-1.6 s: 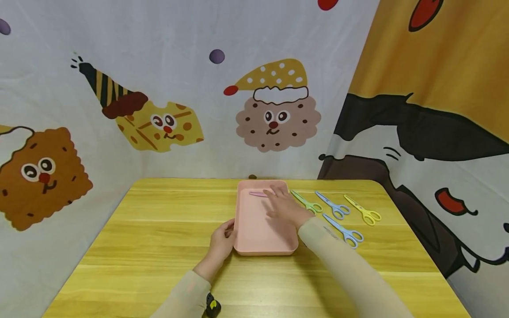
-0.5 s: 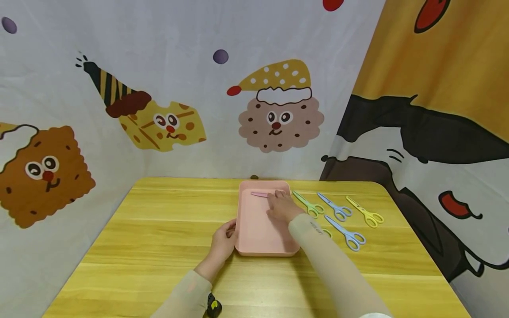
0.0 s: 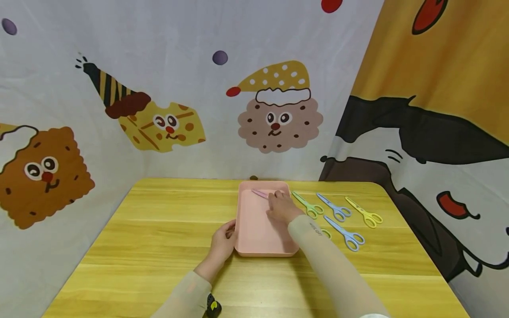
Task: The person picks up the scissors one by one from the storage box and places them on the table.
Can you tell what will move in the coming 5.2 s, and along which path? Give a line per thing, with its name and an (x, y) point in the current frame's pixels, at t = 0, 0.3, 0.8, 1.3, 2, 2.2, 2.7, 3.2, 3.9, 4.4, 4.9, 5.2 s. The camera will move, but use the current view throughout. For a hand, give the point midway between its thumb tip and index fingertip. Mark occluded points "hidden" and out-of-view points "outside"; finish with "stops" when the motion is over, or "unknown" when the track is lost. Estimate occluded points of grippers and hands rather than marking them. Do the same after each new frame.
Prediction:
pink scissors: (267, 197) (267, 199) (265, 202) (265, 204) (265, 205) (266, 206) (265, 202) (278, 196) (294, 196) (305, 199) (314, 204) (320, 207)
right hand: (270, 205) (270, 207) (268, 207) (269, 211) (269, 214) (270, 214) (270, 208) (280, 204) (299, 203) (309, 207) (319, 212) (325, 213)

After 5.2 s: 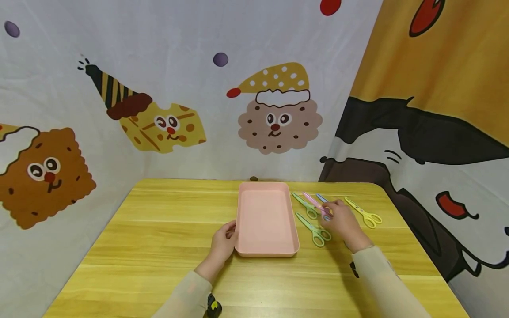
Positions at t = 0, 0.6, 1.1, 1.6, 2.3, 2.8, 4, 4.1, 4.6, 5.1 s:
pink scissors: (320, 207) (334, 210) (346, 216) (360, 223) (370, 231) (372, 234) stops
right hand: (325, 213) (339, 218) (352, 224) (365, 231) (377, 240) (379, 244) stops

